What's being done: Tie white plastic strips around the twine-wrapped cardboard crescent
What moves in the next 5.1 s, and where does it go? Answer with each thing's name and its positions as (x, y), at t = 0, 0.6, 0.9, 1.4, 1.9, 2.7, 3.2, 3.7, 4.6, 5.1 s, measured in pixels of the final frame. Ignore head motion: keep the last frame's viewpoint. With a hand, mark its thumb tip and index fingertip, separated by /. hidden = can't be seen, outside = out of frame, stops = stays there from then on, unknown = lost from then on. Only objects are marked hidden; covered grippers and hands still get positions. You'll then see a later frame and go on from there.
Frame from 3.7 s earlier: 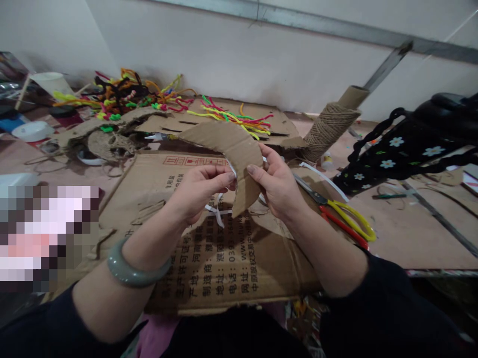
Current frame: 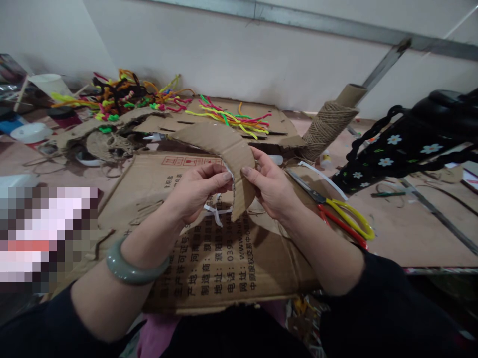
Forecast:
twine-wrapped cardboard crescent: (234, 147) (234, 148) (229, 151) (222, 169) (217, 181) (224, 185) (225, 192) (225, 197) (225, 202) (206, 173)
short white plastic strip: (229, 172) (227, 170) (231, 176) (237, 185) (231, 187) (241, 190) (241, 193) (241, 195) (242, 197) (219, 162)
left hand: (239, 175)/(230, 176) (237, 174)/(229, 177) (229, 168)/(221, 156) (234, 175)/(223, 167) (230, 166)/(221, 164) (238, 179)/(232, 171) (241, 181)/(236, 175) (241, 183)/(237, 176) (243, 186)/(237, 180) (212, 152)/(209, 144)
right hand: (240, 167)/(243, 149) (241, 167)/(244, 148) (241, 169)/(237, 154) (226, 185)/(220, 183) (230, 181)/(232, 188) (239, 181)/(241, 188) (238, 179)/(238, 185) (236, 178)/(238, 184) (242, 160)/(245, 170) (238, 164)/(240, 160)

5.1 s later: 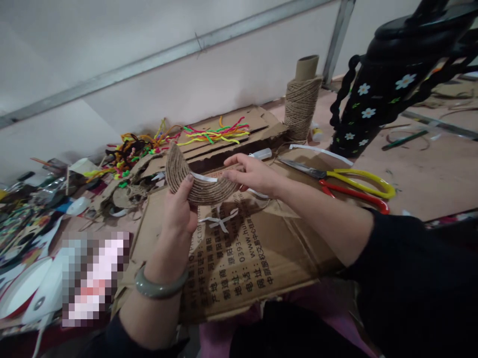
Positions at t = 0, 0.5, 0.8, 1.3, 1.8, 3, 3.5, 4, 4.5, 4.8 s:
twine-wrapped cardboard crescent: (197, 191) (207, 185) (216, 181) (243, 196) (240, 201) (232, 182) (223, 179) stops
short white plastic strip: (205, 178) (208, 170) (217, 164) (227, 194) (224, 198) (218, 193) hidden hidden hidden hidden
left hand: (194, 173)/(193, 167) (200, 172)/(202, 167) (202, 174)/(202, 172) (224, 197)/(225, 204) (231, 198)/(228, 203) (216, 188)/(216, 192) stops
right hand: (221, 174)/(224, 170) (218, 178)/(221, 174) (221, 171)/(226, 166) (233, 190)/(233, 182) (227, 191)/(229, 182) (224, 187)/(227, 187) (222, 188)/(221, 191) (219, 188)/(219, 189) stops

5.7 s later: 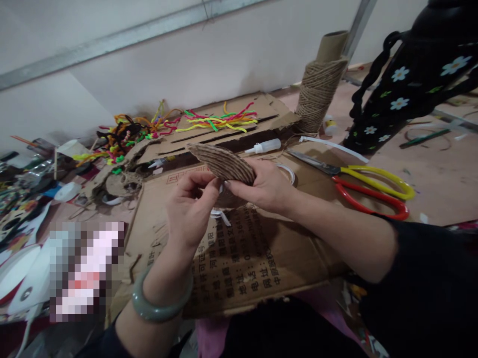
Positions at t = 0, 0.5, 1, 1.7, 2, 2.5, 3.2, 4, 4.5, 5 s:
twine-wrapped cardboard crescent: (235, 172) (237, 175) (238, 178) (239, 180) (239, 181) (240, 182) (240, 182) (242, 188) stops
short white plastic strip: (221, 187) (222, 191) (222, 193) (222, 195) (222, 195) (222, 195) (221, 197) (226, 197) (229, 198) (227, 192)
left hand: (219, 180)/(217, 181) (220, 180)/(218, 182) (220, 181)/(219, 183) (220, 182)/(219, 184) (220, 182)/(219, 184) (220, 182)/(219, 185) (218, 183)/(218, 187) (225, 185)/(221, 193) (228, 185)/(224, 192) (226, 180)/(224, 184)
right hand: (228, 183)/(229, 183) (230, 184)/(229, 185) (229, 184)/(228, 185) (229, 184)/(229, 186) (229, 184)/(231, 186) (229, 185)/(233, 187) (227, 186)/(232, 188) (227, 179)/(229, 167) (229, 178)/(234, 171) (229, 175)/(234, 167)

